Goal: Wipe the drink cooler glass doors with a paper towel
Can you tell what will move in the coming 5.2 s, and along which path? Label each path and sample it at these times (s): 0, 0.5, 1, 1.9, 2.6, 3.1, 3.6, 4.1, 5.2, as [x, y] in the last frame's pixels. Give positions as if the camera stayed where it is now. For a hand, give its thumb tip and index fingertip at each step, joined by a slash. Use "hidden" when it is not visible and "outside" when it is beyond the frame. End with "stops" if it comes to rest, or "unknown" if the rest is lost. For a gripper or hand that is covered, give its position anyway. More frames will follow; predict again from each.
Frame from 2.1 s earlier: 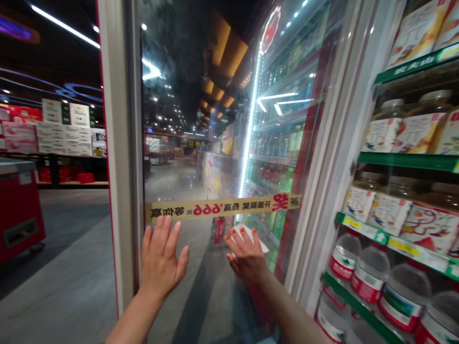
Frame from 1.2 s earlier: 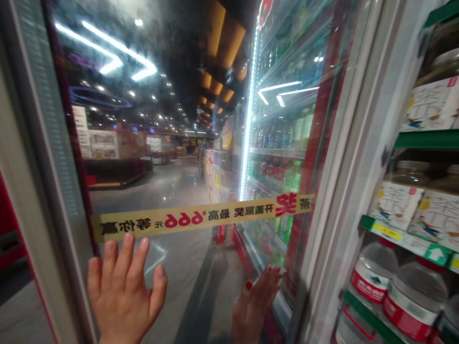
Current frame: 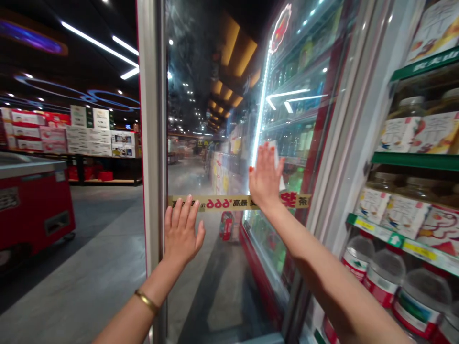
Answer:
white paper towel: [273, 170] [237, 151] [257, 168] [307, 190] [278, 201] [266, 195] [237, 197] [198, 205] [189, 173]
left hand: [200, 221]/[197, 202] [198, 223]/[196, 205] [200, 224]/[198, 207] [232, 197]/[239, 175] [230, 195]/[236, 174] [208, 208]/[208, 188] [202, 214]/[198, 195] [194, 223]/[189, 210] [212, 188]/[197, 165]
right hand: [252, 172]/[259, 149] [216, 162]/[216, 137] [236, 174]/[243, 149] [286, 185]/[310, 171] [253, 209]/[253, 191] [243, 202]/[238, 184] [224, 210]/[208, 198] [205, 220]/[187, 216] [273, 175]/[279, 153]

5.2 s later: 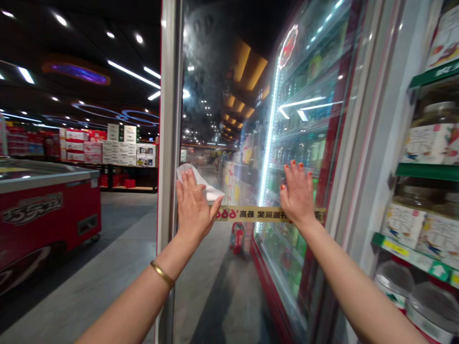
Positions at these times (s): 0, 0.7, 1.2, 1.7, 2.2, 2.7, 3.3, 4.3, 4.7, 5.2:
white paper towel: [198, 183] [227, 199] [228, 188] [237, 179] [262, 164] [289, 161] [320, 201] [233, 221] [208, 199] [232, 187]
left hand: [220, 199]/[206, 176] [238, 224]/[245, 197] [237, 207]/[243, 186] [247, 199]/[252, 174] [267, 187]/[280, 167] [292, 191]/[304, 171] [310, 223]/[327, 211] [242, 249]/[244, 224] [230, 219]/[221, 197] [245, 212]/[242, 187]
right hand: [282, 186]/[287, 165] [291, 212]/[299, 195] [288, 212]/[298, 193] [292, 211]/[304, 193] [296, 212]/[309, 195] [302, 216]/[323, 201] [316, 223]/[341, 206] [292, 216]/[302, 196] [291, 216]/[302, 198] [293, 228]/[303, 213]

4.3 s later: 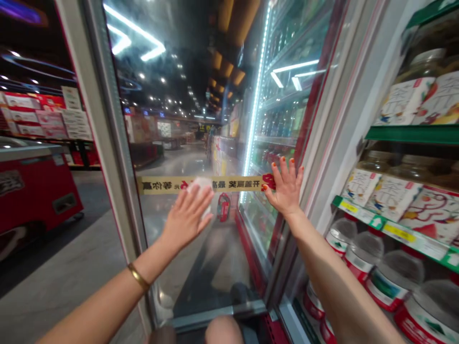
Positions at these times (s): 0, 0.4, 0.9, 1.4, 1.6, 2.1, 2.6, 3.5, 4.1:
white paper towel: [202, 192] [172, 170] [198, 156] [251, 148] [245, 178] [251, 166] [262, 155] [184, 217] [158, 188]
left hand: [212, 217]/[212, 194] [199, 190]/[184, 167] [215, 183]/[209, 156] [249, 177]/[260, 156] [243, 198]/[260, 183] [250, 193]/[268, 177] [261, 184]/[276, 167] [200, 232]/[199, 212] [184, 204]/[171, 182]
right hand: [264, 186]/[273, 165] [263, 185]/[273, 167] [264, 196]/[273, 181] [268, 199]/[277, 183] [268, 199]/[279, 183] [272, 200]/[284, 183] [270, 206]/[290, 191] [227, 218]/[227, 201] [239, 233]/[241, 221]

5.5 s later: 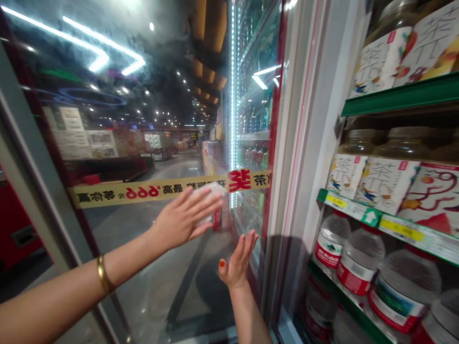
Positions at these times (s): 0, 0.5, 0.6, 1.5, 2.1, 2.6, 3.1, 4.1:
white paper towel: [212, 195] [220, 188] [233, 170] [91, 266] [95, 225] [103, 194] [149, 148] [105, 223]
left hand: [212, 223]/[225, 203] [222, 219]/[235, 199] [235, 202]/[248, 179] [139, 264]/[101, 244] [128, 234]/[95, 212] [141, 210]/[114, 182] [170, 183]/[166, 147] [147, 229]/[100, 213]
right hand: [221, 258]/[242, 236] [230, 261]/[251, 237] [233, 258]/[255, 238] [184, 221]/[177, 200] [191, 219]/[183, 198] [193, 217]/[193, 193] [219, 206]/[220, 185] [218, 208]/[218, 186]

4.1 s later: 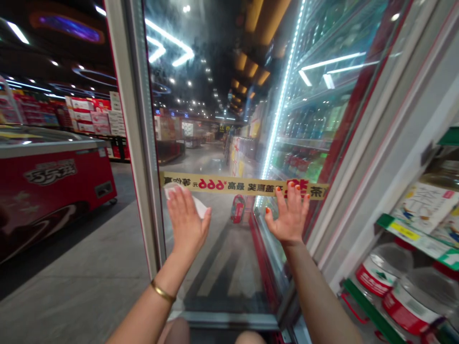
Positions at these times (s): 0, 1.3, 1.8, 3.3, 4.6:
white paper towel: [186, 200] [224, 158] [265, 150] [180, 172] [181, 195]
left hand: [209, 211]/[186, 192] [243, 183]/[242, 156] [268, 183]/[284, 157] [212, 195]/[189, 160] [208, 207]/[182, 188]
right hand: [267, 207]/[277, 189] [263, 206]/[269, 186] [274, 208]/[285, 187] [262, 209]/[278, 191] [227, 222]/[219, 208]

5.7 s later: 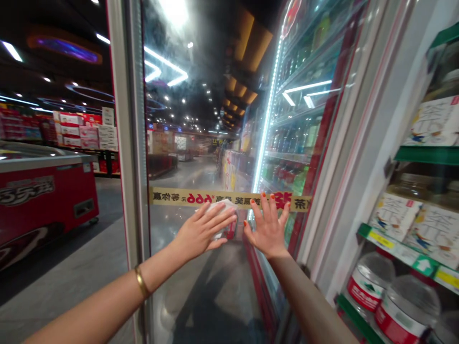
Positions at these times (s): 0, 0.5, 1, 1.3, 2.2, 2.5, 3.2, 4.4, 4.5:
white paper towel: [222, 214] [221, 200] [236, 197] [255, 221] [206, 211] [169, 209] [220, 240] [175, 204] [200, 211]
left hand: [228, 238]/[236, 213] [228, 228]/[239, 205] [237, 222]/[256, 209] [250, 249]/[267, 232] [216, 236]/[212, 211] [195, 223]/[175, 203] [226, 262]/[234, 241] [194, 224]/[186, 203] [211, 233]/[210, 212]
right hand: [246, 219]/[248, 201] [248, 219]/[257, 199] [243, 231]/[270, 210] [244, 231]/[272, 212] [244, 232]/[251, 211] stops

